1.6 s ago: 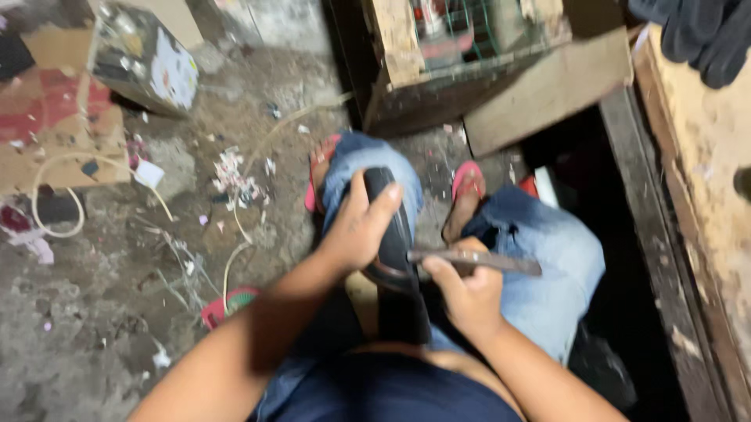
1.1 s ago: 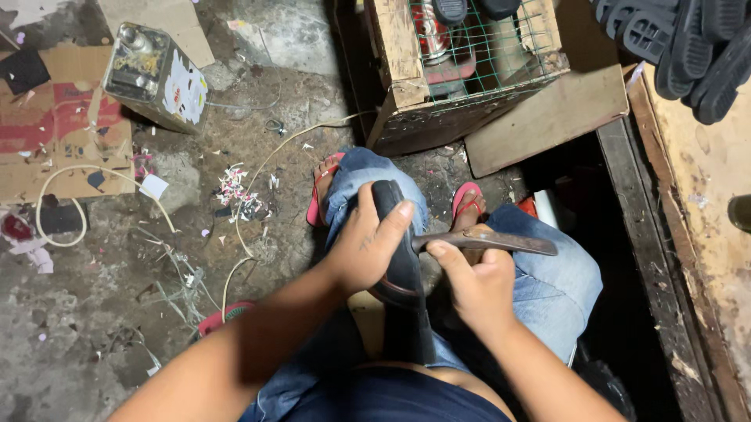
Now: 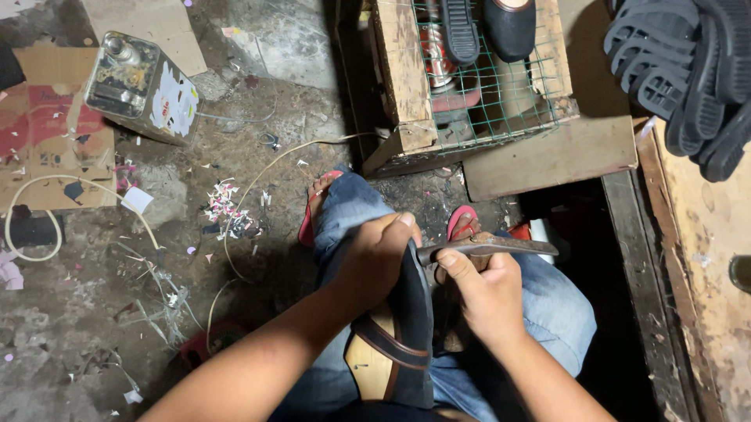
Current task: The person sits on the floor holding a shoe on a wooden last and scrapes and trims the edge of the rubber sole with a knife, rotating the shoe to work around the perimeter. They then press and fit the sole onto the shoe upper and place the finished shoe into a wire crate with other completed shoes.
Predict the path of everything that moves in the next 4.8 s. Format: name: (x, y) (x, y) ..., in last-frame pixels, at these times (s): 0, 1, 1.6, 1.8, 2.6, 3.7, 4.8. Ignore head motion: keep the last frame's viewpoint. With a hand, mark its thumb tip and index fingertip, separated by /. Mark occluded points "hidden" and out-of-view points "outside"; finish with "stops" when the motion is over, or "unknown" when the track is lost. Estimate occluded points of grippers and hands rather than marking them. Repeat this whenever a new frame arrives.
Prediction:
black strapped shoe on wooden last: (401, 322) (433, 358) (424, 393) (433, 395) (450, 353) (447, 346) (479, 316)
cobbler's hammer with wooden handle: (481, 249) outside outside (590, 414) (620, 410) (559, 364) (526, 394)
left hand: (403, 220)/(413, 247) (481, 413)/(501, 351) outside/(486, 408) outside/(513, 391) outside/(504, 372) (424, 288)/(403, 267) (435, 312)/(421, 278)
right hand: (446, 254)/(450, 258) outside outside outside/(539, 419) (568, 401)/(571, 408) (508, 380)/(524, 379) (496, 412)/(495, 390)

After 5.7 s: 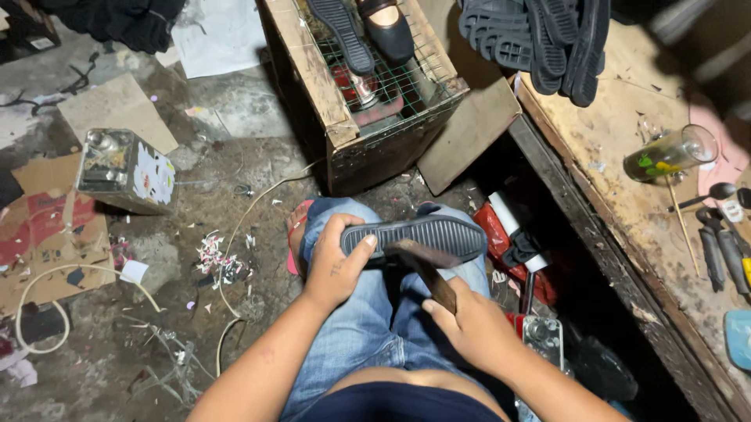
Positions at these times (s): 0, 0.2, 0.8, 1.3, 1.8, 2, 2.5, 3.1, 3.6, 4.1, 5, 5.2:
cobbler's hammer with wooden handle: (437, 281) (539, 262) (464, 295) (645, 353) (512, 308) (645, 290) (575, 279) (647, 259) (481, 362) (490, 356) stops
left hand: (369, 242)/(358, 228) (368, 242)/(357, 228) (379, 243)/(370, 228) (394, 265)/(403, 227) (394, 256)/(404, 229) (393, 260)/(403, 231) (397, 257)/(403, 234) (395, 249)/(400, 232) (404, 277)/(409, 230) (405, 270)/(409, 226) stops
right hand: (434, 300)/(444, 282) (497, 320)/(495, 293) (462, 323)/(479, 315) (633, 389)/(565, 327) (512, 320)/(520, 309) (598, 330)/(600, 316) (505, 287)/(525, 285) (589, 296)/(566, 301) (490, 399)/(498, 413) (418, 295)/(426, 295) stops

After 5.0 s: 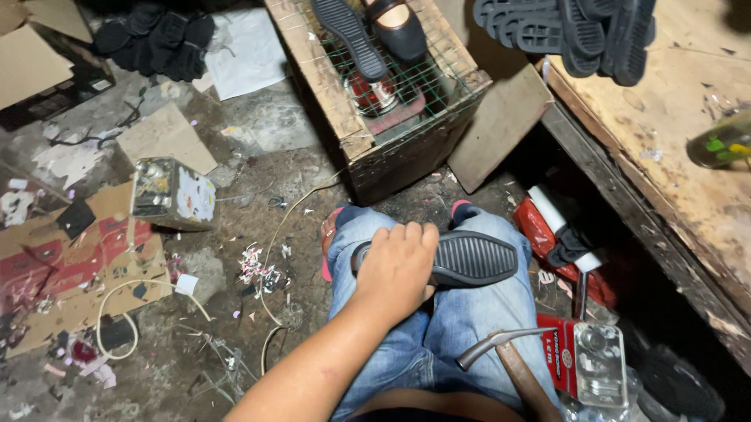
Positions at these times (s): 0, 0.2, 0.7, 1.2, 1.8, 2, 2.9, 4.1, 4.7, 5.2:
cobbler's hammer with wooden handle: (520, 373) (520, 373) (520, 373) (520, 373) (520, 373) (520, 373) (524, 375) (513, 256) (716, 390) (565, 310)
left hand: (425, 285)/(427, 234) (426, 285)/(429, 231) (425, 289)/(425, 238) (426, 287)/(428, 233) (429, 288)/(427, 230) (428, 290)/(425, 234) (393, 260)/(367, 220) (405, 279)/(387, 234) (402, 277)/(386, 236) (402, 270)/(388, 230)
right hand: (447, 307)/(458, 301) (448, 312)/(459, 304) (442, 322)/(454, 309) (442, 325)/(454, 309) (456, 333)/(467, 313) (452, 320)/(462, 299) outside/(559, 411) (525, 332)/(531, 317) (553, 352)/(540, 327) (550, 352)/(549, 347)

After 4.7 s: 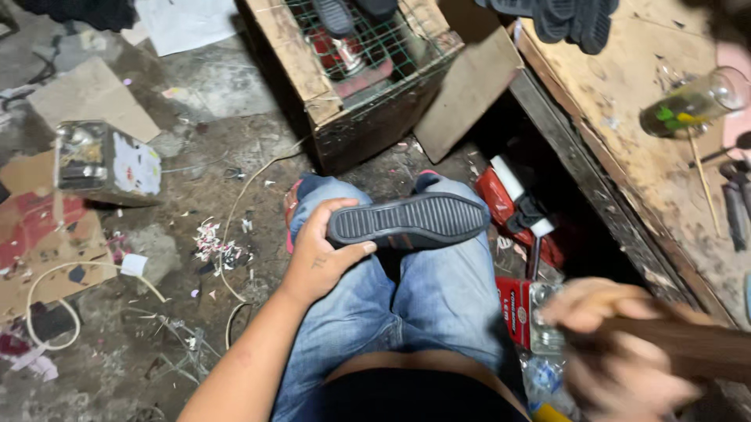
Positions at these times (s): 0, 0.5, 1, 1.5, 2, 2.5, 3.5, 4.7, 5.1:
black strapped shoe on wooden last: (407, 223) (408, 220) (402, 258) (400, 256) (397, 256) (398, 255) (399, 252) (323, 243) (325, 242)
cobbler's hammer with wooden handle: (669, 340) (525, 273) (550, 265) (483, 218) (436, 206) (515, 265) (449, 201) (431, 255) (411, 304)
left hand: (371, 248)/(355, 206) (372, 241)/(357, 200) (371, 208)/(368, 195) (377, 202)/(370, 196) (381, 195)/(373, 198) (379, 196)/(371, 199) (378, 193)/(370, 195) (303, 185)/(279, 178) (307, 184)/(279, 180)
right hand: (518, 313)/(506, 291) (510, 312)/(508, 309) (517, 272)/(516, 255) (450, 244)/(455, 241) (417, 237)/(434, 224) (486, 285)/(491, 282) (422, 223)/(430, 223) (431, 280)/(429, 240) (399, 296)/(398, 263)

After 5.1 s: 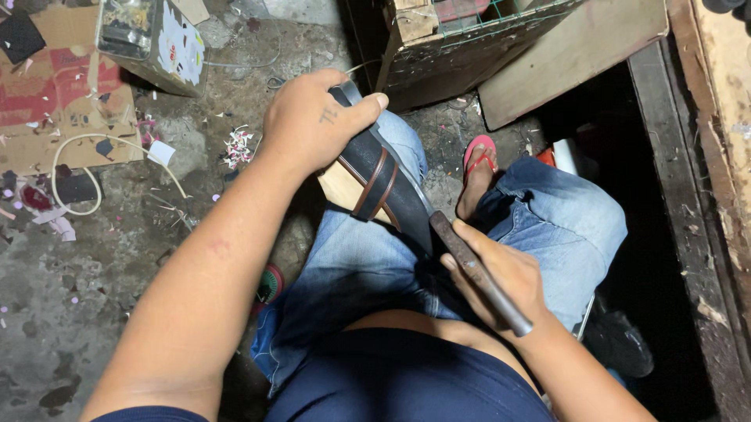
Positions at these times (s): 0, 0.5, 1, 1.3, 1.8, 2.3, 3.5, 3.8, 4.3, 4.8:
black strapped shoe on wooden last: (379, 179) (385, 180) (395, 189) (395, 186) (389, 180) (390, 185) (397, 181) stops
cobbler's hammer with wooden handle: (473, 270) (474, 279) (459, 226) (499, 309) (482, 229) (471, 234) (467, 225) (480, 266) (477, 283) (506, 297)
left hand: (381, 108)/(346, 96) (388, 110)/(359, 103) (406, 121)/(379, 107) (400, 117)/(374, 102) (391, 109)/(363, 106) (395, 99)/(370, 90) (399, 95)/(373, 86) (397, 92)/(370, 84) (406, 97)/(381, 88) (399, 98)/(375, 89)
right hand: (446, 257)/(458, 222) (446, 259)/(454, 226) (427, 217)/(436, 183) (471, 313)/(474, 265) (449, 227)/(459, 228) (444, 234)/(452, 223) (444, 231)/(460, 216) (453, 259)/(467, 257) (448, 268)/(468, 272) (474, 293)/(492, 290)

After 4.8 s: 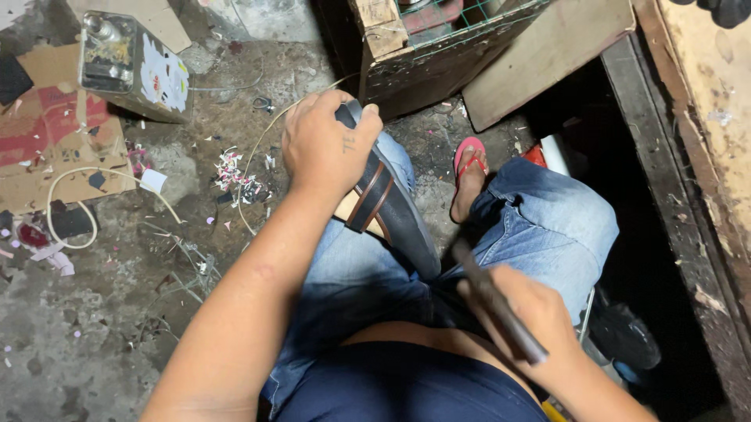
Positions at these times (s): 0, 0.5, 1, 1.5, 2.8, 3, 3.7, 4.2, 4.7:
black strapped shoe on wooden last: (378, 196) (389, 204) (391, 238) (386, 237) (392, 241) (392, 243) (391, 241) (394, 240) (387, 241)
cobbler's hammer with wooden handle: (496, 305) (437, 213) (466, 271) (455, 265) (436, 229) (440, 243) (463, 242) (440, 203) (475, 249)
left hand: (373, 115)/(350, 107) (391, 121)/(370, 112) (407, 163)/(391, 151) (394, 144)/(390, 143) (393, 138)/(391, 159) (389, 146)/(385, 163) (386, 145)/(384, 160) (394, 144)/(395, 156) (393, 146)/(378, 165)
right hand: (464, 302)/(482, 298) (410, 209)/(431, 203) (432, 268)/(444, 268) (417, 254)/(436, 260) (408, 219)/(432, 229) (409, 222)/(432, 231) (430, 239)/(448, 246) (409, 208)/(420, 195) (435, 242)/(450, 253)

